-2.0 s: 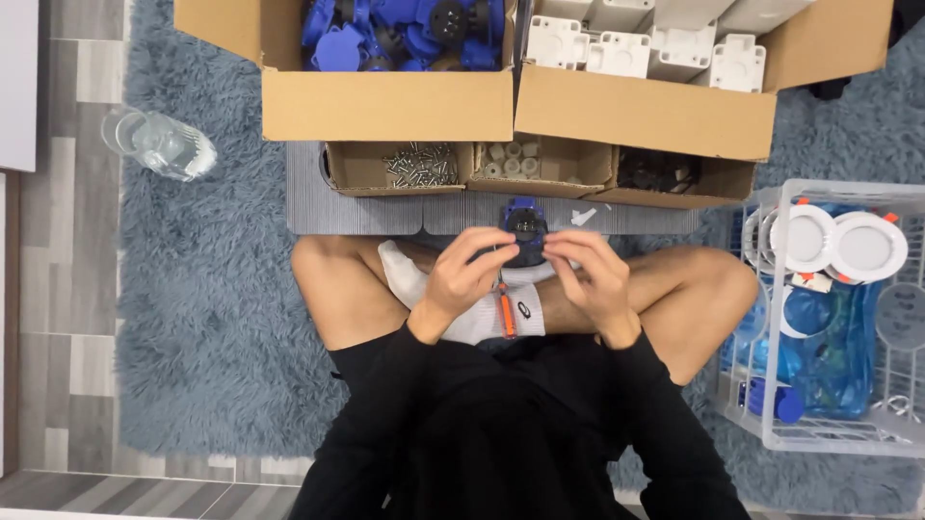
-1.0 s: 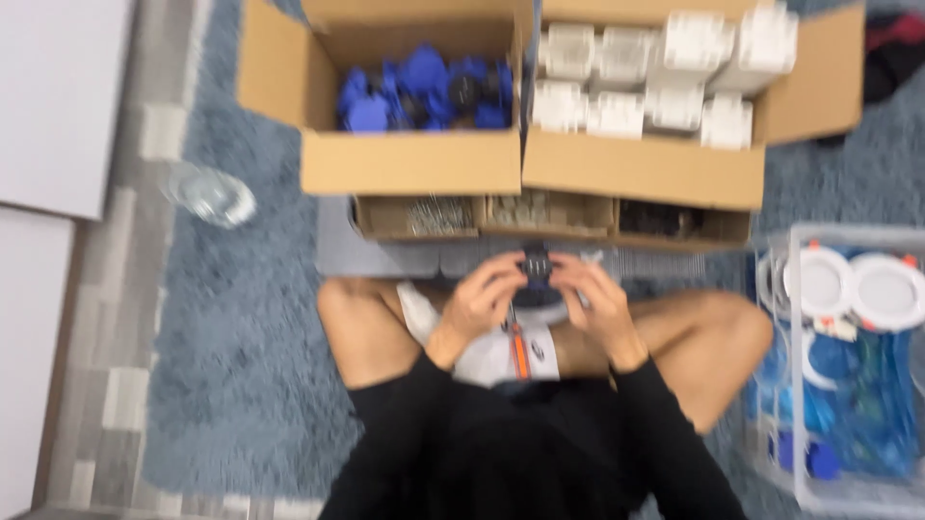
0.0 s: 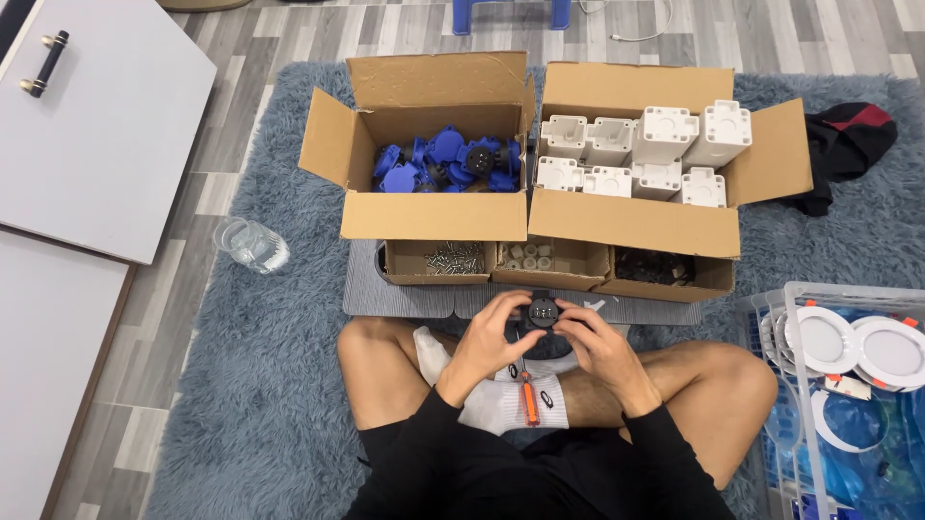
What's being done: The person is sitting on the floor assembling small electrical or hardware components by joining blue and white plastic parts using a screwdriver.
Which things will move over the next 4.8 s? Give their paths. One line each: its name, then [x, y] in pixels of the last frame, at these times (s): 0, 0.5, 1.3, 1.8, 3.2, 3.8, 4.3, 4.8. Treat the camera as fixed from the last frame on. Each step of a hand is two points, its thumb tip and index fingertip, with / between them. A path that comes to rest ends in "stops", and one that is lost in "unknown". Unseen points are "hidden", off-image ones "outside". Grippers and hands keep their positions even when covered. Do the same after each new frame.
blue and black socket with flip cap: [542, 311] [537, 311] [546, 330] [539, 355] [508, 357] [500, 358] [499, 347] [500, 344]
white plastic socket housing: [665, 133] [665, 133] [665, 133] [665, 133] [665, 133] [671, 114] [643, 238] [555, 353]
left hand: [540, 332]/[530, 301] [539, 332]/[526, 295] [541, 352]/[537, 314] [533, 370]/[536, 347] [491, 351]/[506, 327] [487, 357]/[500, 329] [496, 361]/[495, 320] [511, 375]/[494, 324]
right hand: [558, 328]/[557, 326] [552, 326]/[552, 326] [573, 324]/[569, 313] [558, 350]/[554, 347] [554, 302]/[551, 288] [646, 124]/[682, 93] [631, 275]/[665, 222] [548, 382]/[544, 324]

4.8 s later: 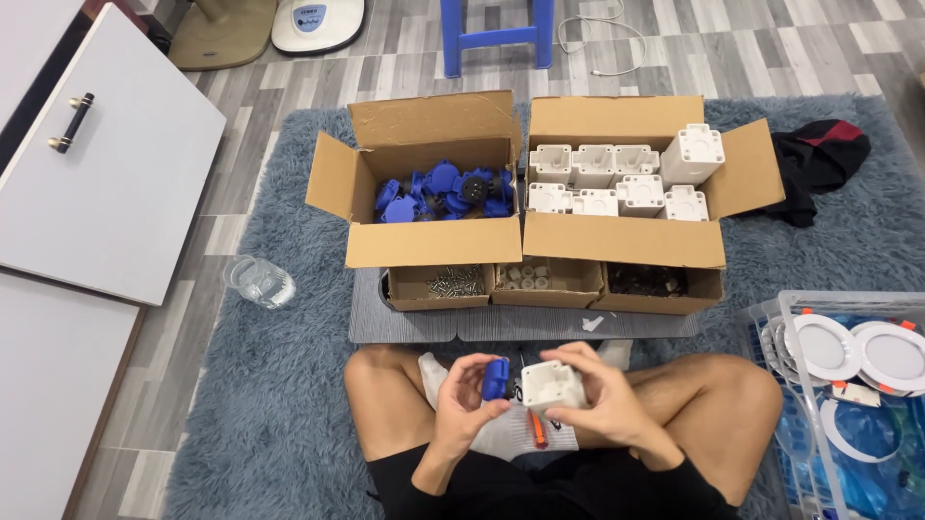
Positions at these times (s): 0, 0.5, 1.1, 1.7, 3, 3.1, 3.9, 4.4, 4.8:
blue and black socket with flip cap: [499, 380] [523, 395] [510, 404] [471, 392] [480, 401] [480, 401] [486, 403] [495, 409] [506, 414]
white plastic socket housing: [551, 386] [543, 397] [523, 393] [486, 382] [495, 389] [494, 389] [499, 390] [505, 393] [507, 396]
small gray rubber grommet: hidden hidden hidden hidden [553, 284] [554, 305] [523, 398] [528, 402] hidden
left hand: [510, 411]/[492, 361] [537, 430]/[526, 375] [516, 400]/[518, 359] [480, 382]/[480, 360] [489, 391]/[492, 374] [489, 389]/[494, 373] [495, 391]/[500, 375] [507, 401]/[508, 378] [526, 412]/[512, 383]
right hand: [548, 416]/[540, 358] [534, 426]/[527, 368] [530, 425]/[519, 381] [541, 314]/[548, 280] [548, 296]/[543, 278] [553, 319]/[545, 293] [529, 412]/[521, 390] [536, 417]/[525, 401] [535, 410]/[526, 398]

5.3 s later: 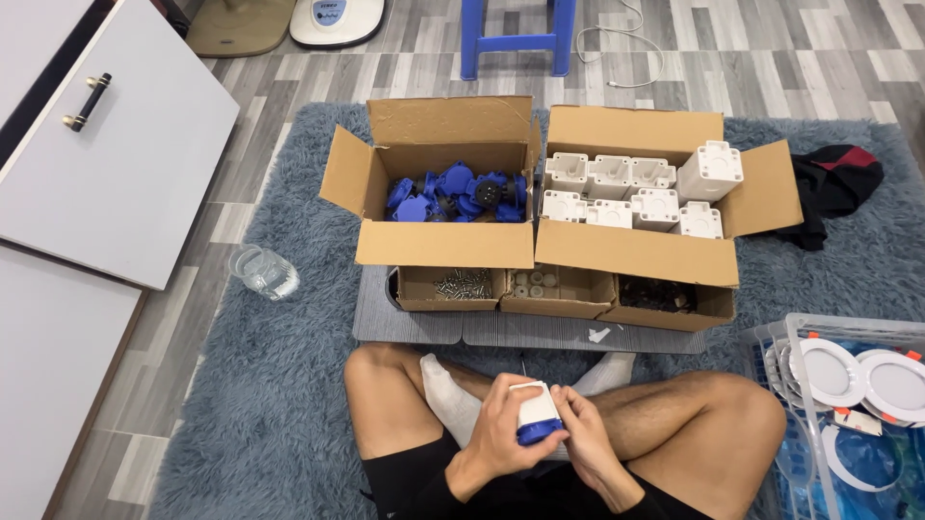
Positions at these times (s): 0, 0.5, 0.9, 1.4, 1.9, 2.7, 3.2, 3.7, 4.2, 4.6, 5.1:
blue and black socket with flip cap: [539, 430] [515, 391] [529, 348] [544, 334] stops
white plastic socket housing: [535, 406] [528, 381] [532, 358] [545, 344] stops
orange-handled screwdriver: [538, 428] [538, 428] [530, 421] [575, 408] [611, 341] [459, 281] [488, 289] [544, 297] [574, 299] [584, 302] [616, 311]
small metal screw: hidden hidden hidden hidden hidden hidden hidden [457, 280] [465, 273] [469, 276] [477, 292]
left hand: [563, 436]/[541, 390] [522, 380]/[528, 364] [545, 375]/[532, 328] [558, 360]/[540, 313] [539, 363]/[514, 322] [496, 380]/[491, 371] [496, 381]/[491, 372] [472, 324]/[458, 298] [468, 278]/[473, 263] [470, 278]/[471, 273] [474, 292]/[473, 288]
right hand: [556, 393]/[543, 405] [555, 400]/[538, 409] [529, 474]/[519, 431] [575, 420]/[570, 392] [655, 350]/[690, 329] [509, 291]/[513, 264] [525, 293]/[538, 272] [579, 288]/[598, 276] [607, 288]/[625, 277] [616, 288]/[637, 278] [658, 298]/[669, 287]

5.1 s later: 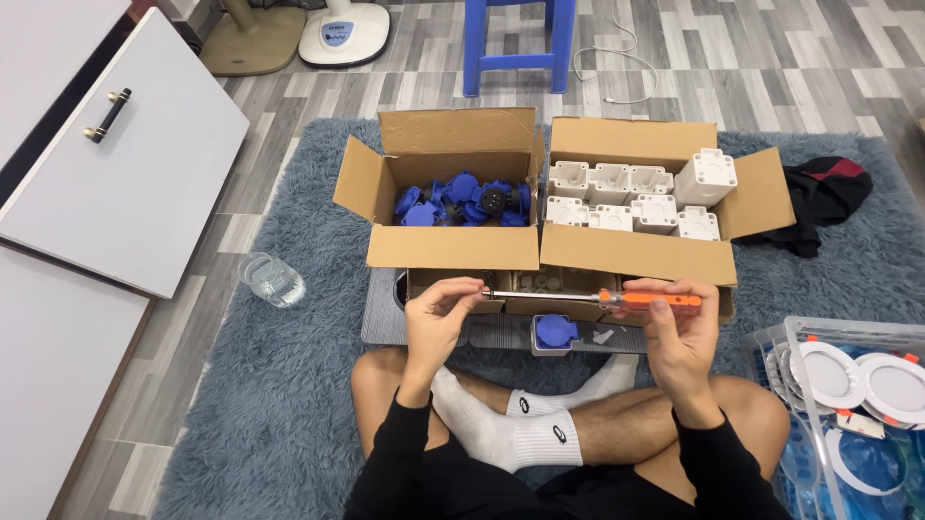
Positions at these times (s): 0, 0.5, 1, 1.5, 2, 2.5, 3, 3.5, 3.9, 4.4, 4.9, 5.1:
orange-handled screwdriver: [626, 299] [635, 305] [660, 297] [640, 265] [609, 259] [598, 258] [599, 266] [594, 270] stops
small metal screw: [486, 293] [494, 307] [524, 332] [567, 311] [559, 307] hidden hidden hidden hidden hidden hidden hidden
left hand: [482, 294]/[480, 290] [491, 310]/[482, 305] [522, 341]/[516, 335] [571, 347]/[557, 316] stops
right hand: [660, 296]/[671, 286] [668, 305]/[681, 291] [679, 302]/[706, 249] [641, 265]/[680, 217] [608, 259]/[631, 213] [586, 266]/[601, 215] [581, 265]/[582, 213] [576, 269]/[572, 222] [566, 264]/[582, 221] [583, 288]/[569, 228] [562, 268]/[580, 218] [600, 288]/[567, 214]

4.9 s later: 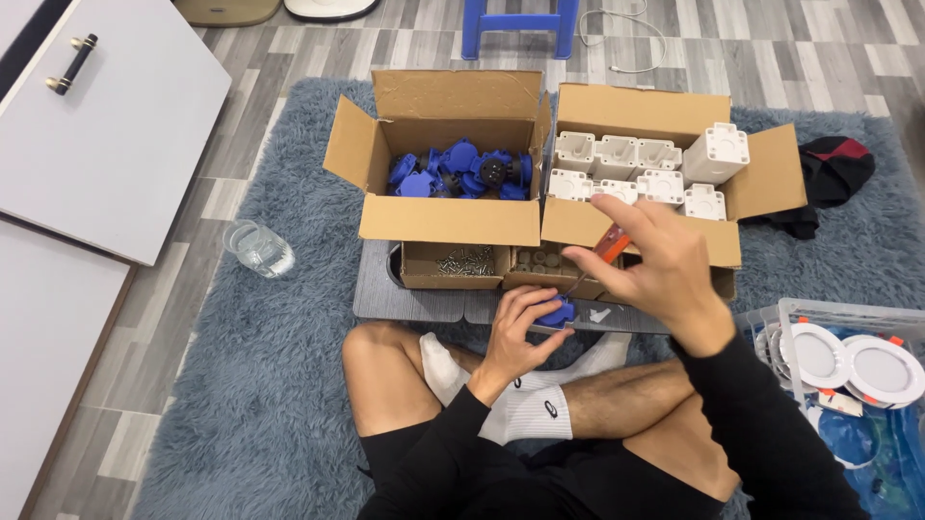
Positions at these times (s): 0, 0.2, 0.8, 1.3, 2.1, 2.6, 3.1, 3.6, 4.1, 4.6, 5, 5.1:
right hand: [572, 249]/[594, 197] [611, 271]/[583, 192] [571, 241]/[594, 196] [610, 274]/[587, 196] [608, 267]/[586, 187] [581, 254]/[595, 207] [634, 283]/[601, 200] [582, 251]/[607, 210] [627, 283]/[597, 201] [579, 255]/[608, 213] [617, 280]/[589, 206] [611, 280]/[583, 213]

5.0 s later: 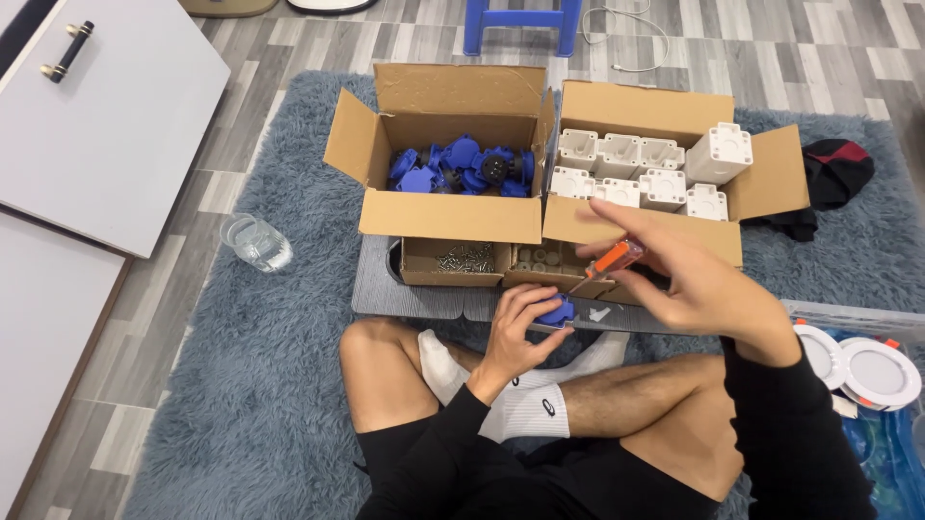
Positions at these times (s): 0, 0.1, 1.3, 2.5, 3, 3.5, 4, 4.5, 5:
orange-handled screwdriver: [607, 263] [607, 261] [617, 263] [529, 258] [569, 275] [633, 307] [635, 330] [655, 329] [672, 326]
small metal screw: hidden hidden hidden hidden [470, 246] [491, 280] [497, 310] [509, 300] [525, 291]
left hand: [573, 328]/[562, 301] [574, 328]/[563, 301] [570, 331]/[562, 303] [574, 327]/[561, 308] [573, 330]/[567, 304] [500, 322]/[501, 293] [489, 322]/[493, 308] [489, 303]/[491, 292] [486, 252]/[493, 239]
right hand: [619, 278]/[592, 204] [612, 279]/[587, 211] [602, 271]/[635, 225] [523, 262]/[547, 251] [577, 280]/[609, 270] [654, 319]/[689, 307] [656, 341]/[687, 326] [677, 340]/[711, 326] [694, 336]/[728, 323]

